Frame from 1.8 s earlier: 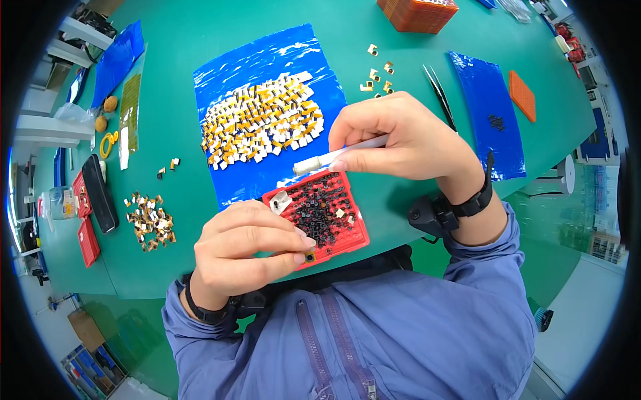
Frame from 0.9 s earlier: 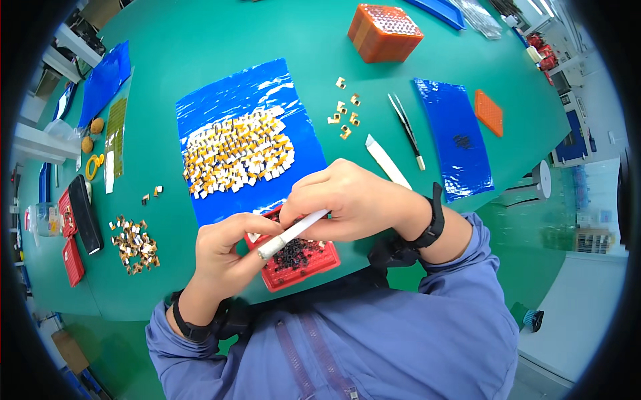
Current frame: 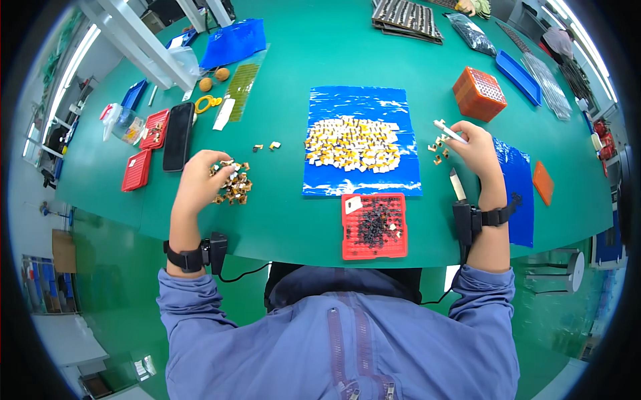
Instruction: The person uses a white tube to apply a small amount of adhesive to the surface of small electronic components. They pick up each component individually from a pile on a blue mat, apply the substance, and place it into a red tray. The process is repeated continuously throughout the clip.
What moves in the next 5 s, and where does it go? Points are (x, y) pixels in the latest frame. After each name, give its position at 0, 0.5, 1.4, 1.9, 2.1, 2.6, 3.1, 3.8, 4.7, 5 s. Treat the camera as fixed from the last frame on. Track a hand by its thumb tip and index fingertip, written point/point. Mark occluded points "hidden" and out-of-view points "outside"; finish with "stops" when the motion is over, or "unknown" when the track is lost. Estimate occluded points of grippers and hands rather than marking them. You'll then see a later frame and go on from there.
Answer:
white tube applicator: (451, 133) (439, 142) (395, 192) (394, 195) (398, 193) (395, 204) (396, 205) (398, 206) (409, 185) (409, 185)
small gold and white component: hidden (244, 160) (363, 189) (364, 193) (364, 197) (367, 204) (367, 205) (369, 208) (374, 227) (375, 228)
left hand: (231, 167)/(227, 158) (241, 161)/(236, 159) (351, 178)/(365, 175) (357, 184)/(356, 183) (357, 187)/(356, 186) (361, 195)/(359, 195) (363, 199)/(359, 198) (365, 202)/(362, 201) (369, 238)/(368, 224) (370, 238)/(369, 225)
right hand: (450, 139)/(454, 136) (432, 149)/(436, 148) (396, 187)/(399, 203) (394, 198)/(396, 202) (394, 196)/(397, 195) (398, 205)/(400, 207) (400, 208)/(400, 205) (400, 208)/(398, 208) (405, 194)/(412, 187) (406, 193)/(413, 188)

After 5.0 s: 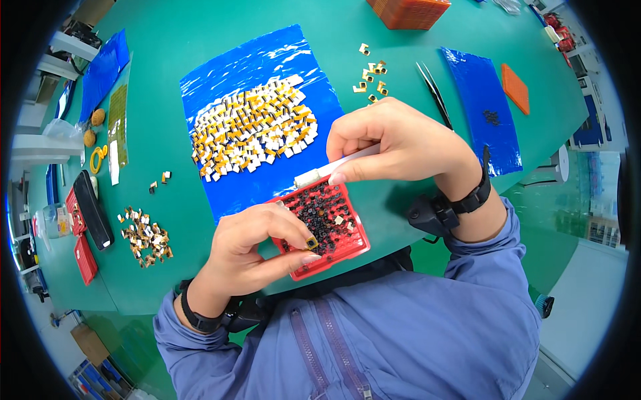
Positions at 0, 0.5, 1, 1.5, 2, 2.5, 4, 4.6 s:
white tube applicator: (339, 165) (339, 160) (339, 156) (335, 157) (337, 158) (337, 158) (387, 64) (374, 70)
small gold and white component: (311, 243) (271, 205) (239, 173) (296, 263) (298, 268) (299, 268) hidden hidden
left hand: (312, 257)/(301, 246) (232, 189)/(223, 187) (235, 180)/(230, 177) (285, 272)/(285, 271) (287, 278)/(286, 276) (289, 278)/(286, 276) (111, 196)/(112, 189) (158, 221)/(144, 214)
right hand: (337, 181)/(346, 165) (338, 175)/(346, 160) (337, 170)/(348, 157) (335, 172)/(343, 156) (336, 172)/(344, 156) (336, 169)/(347, 156) (393, 74)/(396, 69) (372, 82)/(375, 75)

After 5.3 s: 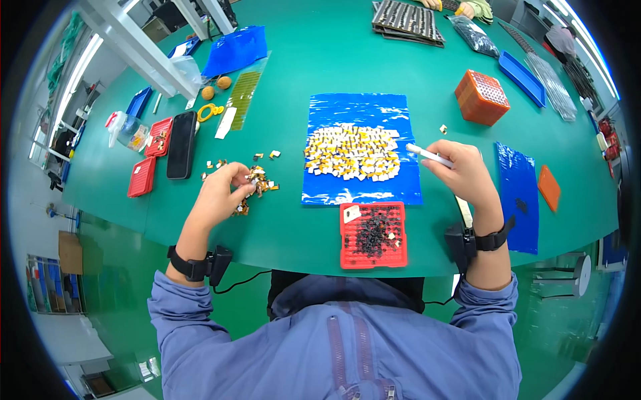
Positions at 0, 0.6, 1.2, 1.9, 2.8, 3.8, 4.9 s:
white tube applicator: (430, 155) (407, 182) (404, 191) (391, 209) (395, 215) (408, 208) (409, 220)
small gold and white component: hidden (237, 170) (262, 180) (361, 209) (363, 221) (369, 241) (345, 191)
left hand: (251, 186)/(246, 180) (234, 172)/(233, 168) (257, 183)/(260, 176) (355, 201)/(353, 199) (357, 214)/(354, 211) (358, 247)/(363, 239) (346, 205)/(349, 200)
right hand: (428, 164)/(431, 157) (408, 191)/(410, 181) (403, 201)/(405, 189) (395, 208)/(393, 212) (398, 210)/(396, 213) (406, 219)/(411, 208) (409, 230)/(392, 215)

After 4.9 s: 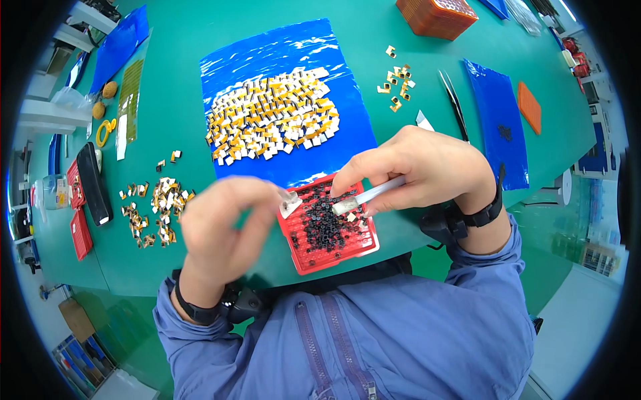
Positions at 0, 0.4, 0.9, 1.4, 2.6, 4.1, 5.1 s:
white tube applicator: (371, 194) (366, 198) (365, 193) (366, 195) (356, 178) (352, 184) (345, 196)
small gold and white component: (273, 176) (259, 157) hidden hidden hidden hidden hidden
small gold and white component: hidden hidden hidden hidden (253, 174) (305, 204) (303, 213)
left hand: (275, 204)/(275, 199) (252, 163)/(246, 158) (238, 145)/(229, 132) (179, 153)/(172, 149) (237, 166)/(239, 164) (293, 198)/(295, 191) (295, 213)/(289, 204)
right hand: (373, 207)/(346, 193) (365, 211)/(333, 202) (367, 207)/(330, 202) (370, 207)/(327, 198) (350, 196)/(347, 187) (351, 186)/(352, 188) (350, 209)/(359, 202)

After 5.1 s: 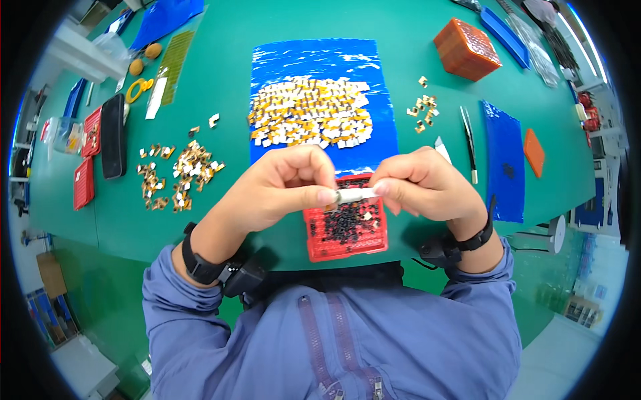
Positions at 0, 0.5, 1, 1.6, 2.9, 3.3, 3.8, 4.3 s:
white tube applicator: (372, 192) (385, 181) (384, 177) (383, 177) (386, 177) (391, 173) (388, 172) (384, 179)
small gold and white component: (335, 198) (337, 212) (329, 206) (329, 207) (297, 146) hidden hidden hidden
left hand: (330, 195)/(324, 188) (330, 217)/(331, 207) (319, 213)/(326, 211) (315, 224)/(327, 219) (288, 147)/(292, 138) (232, 133)/(229, 123) (168, 154)/(164, 150) (161, 145)/(161, 142)
right hand: (374, 204)/(382, 199) (384, 198)/(393, 184) (382, 191)/(390, 178) (381, 191)/(392, 178) (384, 190)/(394, 178) (388, 184)/(394, 174) (386, 185)/(392, 173) (382, 193)/(389, 178)

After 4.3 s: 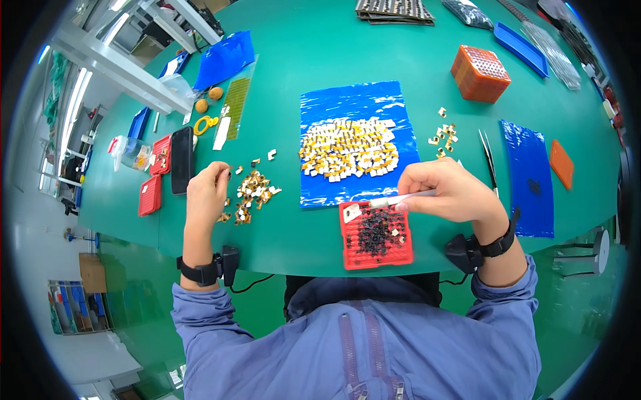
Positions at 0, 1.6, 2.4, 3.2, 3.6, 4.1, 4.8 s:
white tube applicator: (403, 198) (391, 198) (392, 205) (398, 208) (409, 202) (406, 192) (404, 192)
small gold and white component: (228, 170) (357, 202) (358, 210) (363, 218) (368, 235) (369, 243) (367, 250)
left hand: (226, 172)/(226, 170) (346, 198)/(349, 192) (353, 207)/(350, 201) (358, 217)/(356, 213) (366, 231)/(364, 224) (359, 242)/(359, 241) (359, 248)/(359, 245)
right hand: (401, 209)/(408, 198) (393, 195)/(389, 200) (393, 203)/(395, 207) (396, 217)/(399, 212) (406, 215)/(411, 203) (403, 203)/(411, 193) (402, 203)/(410, 192)

